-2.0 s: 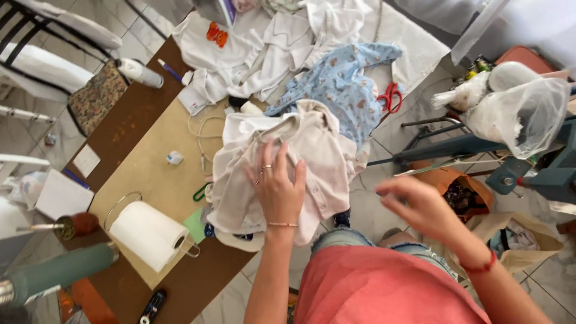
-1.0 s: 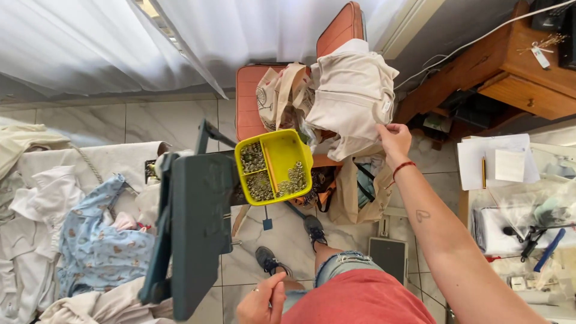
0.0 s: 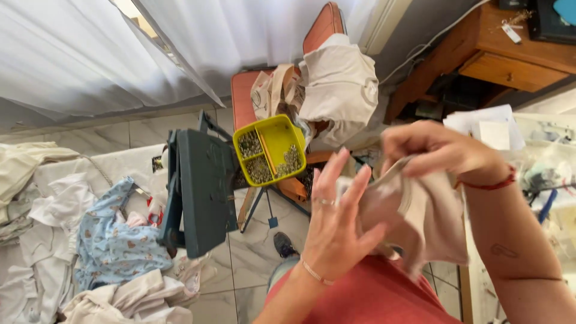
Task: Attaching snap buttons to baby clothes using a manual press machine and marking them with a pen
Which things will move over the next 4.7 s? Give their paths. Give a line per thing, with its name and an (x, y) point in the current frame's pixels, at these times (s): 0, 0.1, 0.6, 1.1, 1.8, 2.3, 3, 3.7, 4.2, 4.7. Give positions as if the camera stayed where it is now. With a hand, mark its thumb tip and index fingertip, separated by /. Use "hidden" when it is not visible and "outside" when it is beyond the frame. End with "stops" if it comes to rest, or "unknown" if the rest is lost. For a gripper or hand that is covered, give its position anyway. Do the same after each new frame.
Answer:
cream baby pants with snaps: (416, 214) (398, 248) (295, 288) (211, 299) (225, 286) (225, 274) (225, 274) (234, 270) (230, 276) (228, 274)
left hand: (386, 219)/(369, 179) (377, 228)/(375, 204) (281, 296)/(275, 290) (242, 287)/(243, 294) (232, 276)/(233, 284) (230, 273)/(233, 276) (227, 270)/(235, 270) (232, 268)/(240, 267) (230, 270)/(237, 269) (226, 267)/(235, 266)
right hand: (400, 170)/(410, 164) (368, 209)/(373, 204) (271, 211)/(266, 211) (247, 151)/(249, 147) (236, 147)/(247, 154) (245, 151)/(255, 156) (217, 226)/(216, 218) (279, 167)/(278, 163) (276, 167)/(274, 160) (237, 219)/(236, 215)

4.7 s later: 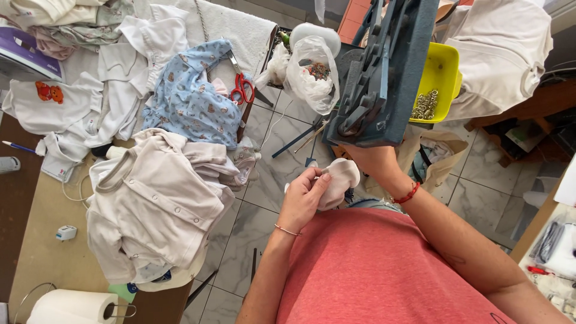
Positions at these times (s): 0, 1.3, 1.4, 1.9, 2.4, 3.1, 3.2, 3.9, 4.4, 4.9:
cream baby pants with snaps: (337, 181) (333, 151) (331, 147) (334, 157) (331, 149) (339, 195) (334, 186) stops
left hand: (325, 174)/(331, 177) (324, 132)/(324, 136) (323, 132)/(323, 135) (323, 134)/(324, 137) (327, 147)/(328, 147) (341, 185)/(341, 185) (343, 185)/(342, 186) (333, 181)/(333, 179) stops
right hand: (345, 135)/(344, 131) (339, 137)/(345, 139) (329, 131)/(343, 141) (344, 140)/(347, 127) (363, 135)/(363, 126) (400, 60)/(401, 66) (400, 59)/(399, 63) (351, 136)/(347, 124) (409, 101)/(407, 96) (412, 105)/(412, 98)

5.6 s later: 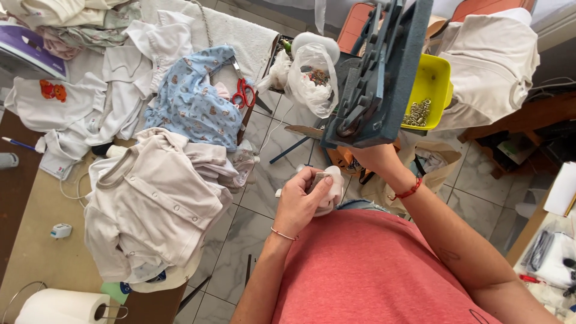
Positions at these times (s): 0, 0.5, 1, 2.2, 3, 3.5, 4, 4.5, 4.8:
cream baby pants with snaps: (329, 188) (327, 187) (326, 187) (336, 174) (325, 152) (327, 157) (330, 170) (353, 179) (355, 176)
left hand: (328, 180)/(328, 178) (327, 179)/(327, 177) (326, 180)/(327, 177) (330, 152)/(328, 152) (320, 137)/(319, 139) (321, 139)/(320, 140) (280, 190)/(272, 158) (308, 191)/(302, 189) (308, 187)/(303, 186)
right hand: (362, 120)/(354, 131) (337, 128)/(341, 137) (333, 174)/(334, 162) (351, 152)/(347, 142) (327, 134)/(328, 124) (356, 149)/(349, 139) (395, 150)/(391, 154) (411, 150)/(407, 154) (414, 148)/(411, 152)

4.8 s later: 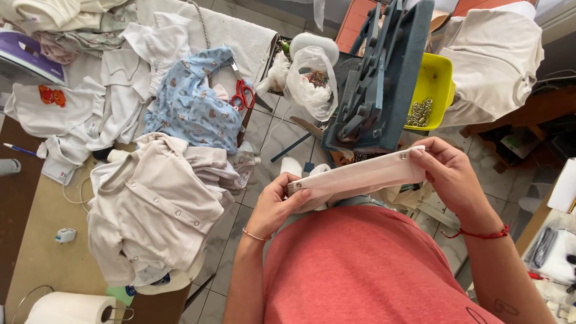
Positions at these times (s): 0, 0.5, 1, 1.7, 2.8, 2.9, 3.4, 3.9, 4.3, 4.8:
cream baby pants with snaps: (356, 180) (358, 181) (364, 185) (353, 213) (349, 188) (346, 184) (340, 186) stops
left hand: (309, 192)/(304, 190) (324, 211)/(312, 200) (325, 195)/(325, 206) (299, 251)/(314, 253) (336, 205)/(335, 208) (335, 201)/(334, 204) (334, 195)/(333, 199) stops
right hand: (415, 151)/(412, 155) (406, 155)/(402, 159) (403, 157)/(402, 161) (439, 245)/(422, 245) (403, 77)/(408, 84) (396, 75)/(406, 79) (384, 71)/(388, 80) (351, 133)/(351, 131) (403, 106)/(397, 100) (407, 108)/(405, 110)

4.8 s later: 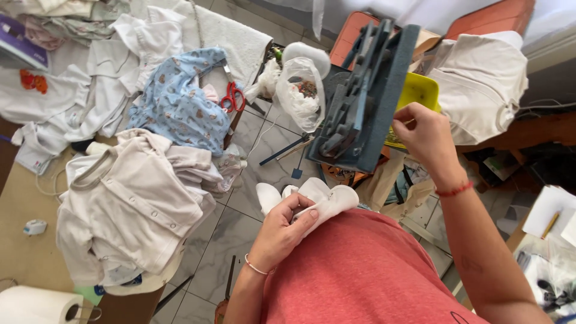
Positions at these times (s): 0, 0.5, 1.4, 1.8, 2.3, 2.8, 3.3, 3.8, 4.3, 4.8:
cream baby pants with snaps: (320, 201) (307, 205) (296, 216) (224, 251) (100, 224) (93, 211) (99, 208) (102, 207) (91, 223) (78, 230)
left hand: (316, 212)/(316, 213) (311, 216)/(313, 213) (303, 230)/(305, 225) (240, 264)/(249, 255) (49, 238)/(25, 229) (100, 225)/(67, 208) (100, 225)/(71, 202) (103, 224)/(76, 200) (73, 210)/(62, 207) (70, 214)/(68, 211)
right hand: (393, 126)/(392, 127) (323, 139)/(323, 140) (318, 145)/(323, 152) (250, 278)/(246, 257) (115, 166)/(120, 154) (115, 217)/(97, 198) (115, 208)/(101, 188) (112, 205)/(102, 178) (82, 193)/(67, 187) (66, 209)/(71, 202)

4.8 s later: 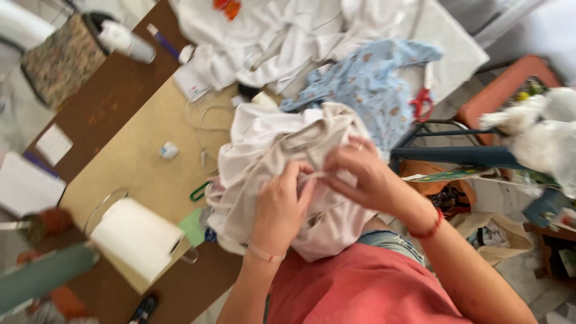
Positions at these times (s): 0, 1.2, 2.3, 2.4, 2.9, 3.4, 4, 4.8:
cream baby pants with snaps: (326, 205) (529, 218) (533, 212) (531, 212) (561, 273) (568, 276) (574, 274) outside
left hand: (316, 184)/(311, 179) (563, 218)/(546, 216) (557, 221)/(544, 218) (558, 229)/(548, 224) (575, 285)/(563, 286) outside/(572, 280) outside outside
right hand: (324, 180)/(331, 175) (550, 226)/(549, 209) (542, 229)/(558, 213) (552, 241)/(563, 229) outside outside (574, 227)/(569, 213) outside

